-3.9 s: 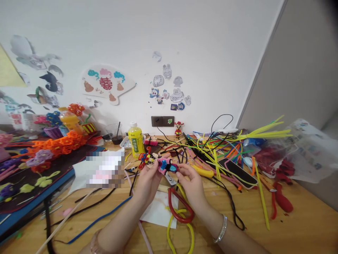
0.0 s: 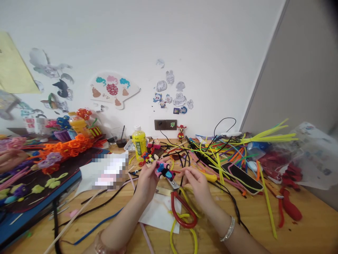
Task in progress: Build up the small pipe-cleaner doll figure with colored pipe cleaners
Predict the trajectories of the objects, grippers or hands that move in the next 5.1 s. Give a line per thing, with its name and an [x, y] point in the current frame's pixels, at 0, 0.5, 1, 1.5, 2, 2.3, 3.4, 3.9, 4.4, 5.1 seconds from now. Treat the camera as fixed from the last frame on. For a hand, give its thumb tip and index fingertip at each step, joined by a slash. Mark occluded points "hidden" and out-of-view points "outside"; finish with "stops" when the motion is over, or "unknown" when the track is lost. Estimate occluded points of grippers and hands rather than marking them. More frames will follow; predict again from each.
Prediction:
left hand: [159, 161]/[164, 162] [160, 161]/[163, 158] [159, 161]/[163, 158] [160, 163]/[164, 160] [163, 165]/[168, 163] [161, 163]/[167, 160] [166, 164]/[168, 160] [164, 163]/[167, 160] [159, 161]/[164, 158] [163, 164]/[166, 159]
right hand: [185, 170]/[181, 172] [180, 175]/[179, 178] [177, 179]/[177, 185] [180, 173]/[178, 181] [177, 175]/[174, 182] [179, 174]/[174, 177] [180, 179]/[177, 181] [186, 172]/[184, 177] [185, 173]/[183, 175] [180, 179]/[177, 183]

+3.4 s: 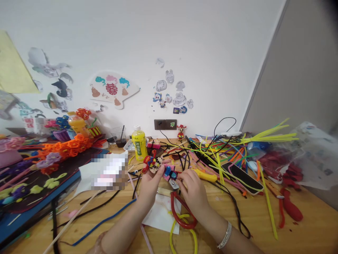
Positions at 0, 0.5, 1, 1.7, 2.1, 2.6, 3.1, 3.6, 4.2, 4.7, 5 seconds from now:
left hand: [165, 164]/[168, 160] [164, 163]/[167, 160] [159, 161]/[163, 158] [163, 164]/[166, 159] [160, 162]/[164, 159] [164, 166]/[168, 160] [162, 163]/[165, 160] stops
right hand: [179, 179]/[177, 181] [186, 172]/[184, 177] [185, 173]/[183, 175] [180, 179]/[177, 183] [196, 162]/[193, 167] [180, 172]/[177, 174] [180, 175]/[182, 167] [180, 177]/[181, 171] stops

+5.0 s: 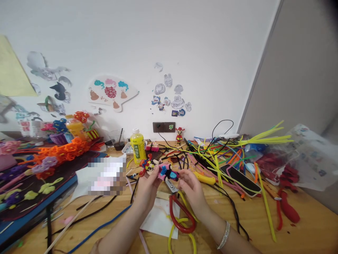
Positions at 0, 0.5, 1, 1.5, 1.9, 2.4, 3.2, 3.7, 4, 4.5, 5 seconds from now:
small multicolored pipe-cleaner doll: [160, 169] [156, 170] [155, 171] [156, 171] [160, 170] [161, 169] [165, 171] [167, 170] [169, 171] [167, 167] [167, 169]
left hand: [160, 166]/[162, 163] [156, 164]/[156, 161] [155, 164]/[155, 163] [156, 163]/[158, 164] [162, 168]/[162, 166] [166, 169]/[158, 160] [171, 175]/[167, 164] [174, 182]/[168, 161] [175, 184]/[165, 158] [173, 179]/[160, 155] [168, 173]/[161, 156]
right hand: [180, 180]/[179, 174] [184, 183]/[179, 177] [165, 211]/[163, 209] [160, 218]/[158, 220] [164, 205]/[158, 209] [175, 185]/[169, 184] [178, 181]/[176, 184] [179, 181]/[176, 182] [180, 179]/[179, 179] [179, 176]/[180, 179] [179, 179]/[177, 181]

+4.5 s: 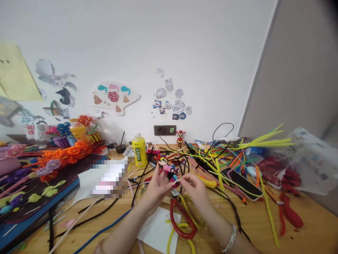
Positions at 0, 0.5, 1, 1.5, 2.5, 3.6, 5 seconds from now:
small multicolored pipe-cleaner doll: [168, 170] [168, 172] [169, 175] [166, 174] [168, 176] [171, 177] [170, 176]
left hand: [174, 182]/[161, 158] [169, 176]/[162, 159] [172, 177]/[163, 161] [165, 181]/[164, 161] [167, 184]/[162, 161] [173, 180]/[164, 164] [179, 186]/[177, 187]
right hand: [181, 179]/[181, 182] [180, 182]/[178, 184] [178, 186]/[176, 187] [197, 168]/[195, 168] [173, 190]/[172, 180] [178, 185]/[177, 184] [177, 183]/[177, 176]

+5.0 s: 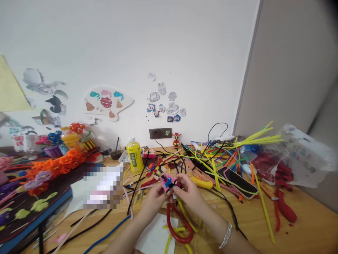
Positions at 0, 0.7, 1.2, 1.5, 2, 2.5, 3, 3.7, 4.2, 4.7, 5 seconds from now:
small multicolored pipe-cleaner doll: [166, 180] [166, 179] [166, 178] [166, 177] [159, 180] [146, 175] [149, 175] [151, 174] [153, 176] [157, 182] [158, 183]
pale yellow lighter: [160, 205] [160, 205] [160, 205] [160, 205] [160, 205] [160, 205] [152, 207] [171, 185] [173, 181] [175, 181] [173, 189]
left hand: [174, 190]/[173, 191] [174, 191]/[174, 193] [176, 191]/[175, 192] [172, 189]/[172, 184] [160, 176]/[163, 176] [147, 170]/[149, 172] [148, 171]/[150, 170] [148, 171]/[151, 169] [152, 172]/[154, 171] [157, 175]/[157, 175] [157, 174]/[158, 177]
right hand: [172, 187]/[173, 180] [173, 188]/[172, 183] [173, 188]/[172, 184] [173, 186]/[170, 181] [177, 182]/[173, 181] [175, 196]/[173, 195] [158, 207]/[157, 205] [173, 184]/[172, 192] [174, 183]/[173, 188] [177, 182]/[173, 185] [173, 188]/[178, 199]

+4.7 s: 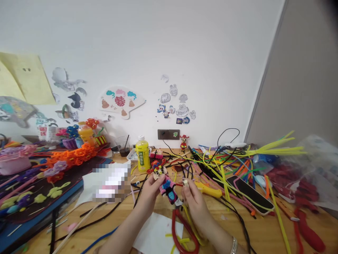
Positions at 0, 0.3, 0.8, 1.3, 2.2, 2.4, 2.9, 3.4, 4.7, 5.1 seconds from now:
pale yellow lighter: [186, 184] [184, 193] [182, 196] [180, 195] [182, 198] [182, 199] [178, 206] [177, 206] [191, 195] [188, 187]
left hand: [165, 176]/[165, 176] [166, 175]/[166, 178] [167, 176]/[166, 178] [167, 176]/[167, 178] [167, 176]/[168, 179] [167, 177]/[167, 180] [170, 177]/[167, 180] [171, 178]/[168, 180] [169, 177]/[166, 183] [168, 177]/[168, 173]
right hand: [185, 186]/[180, 188] [181, 192]/[185, 203] [181, 194]/[185, 205] [181, 194]/[185, 206] [179, 198]/[185, 206] [179, 200]/[186, 207] [174, 208]/[179, 212] [176, 209]/[179, 210] [185, 194]/[190, 204] [185, 186]/[189, 198]

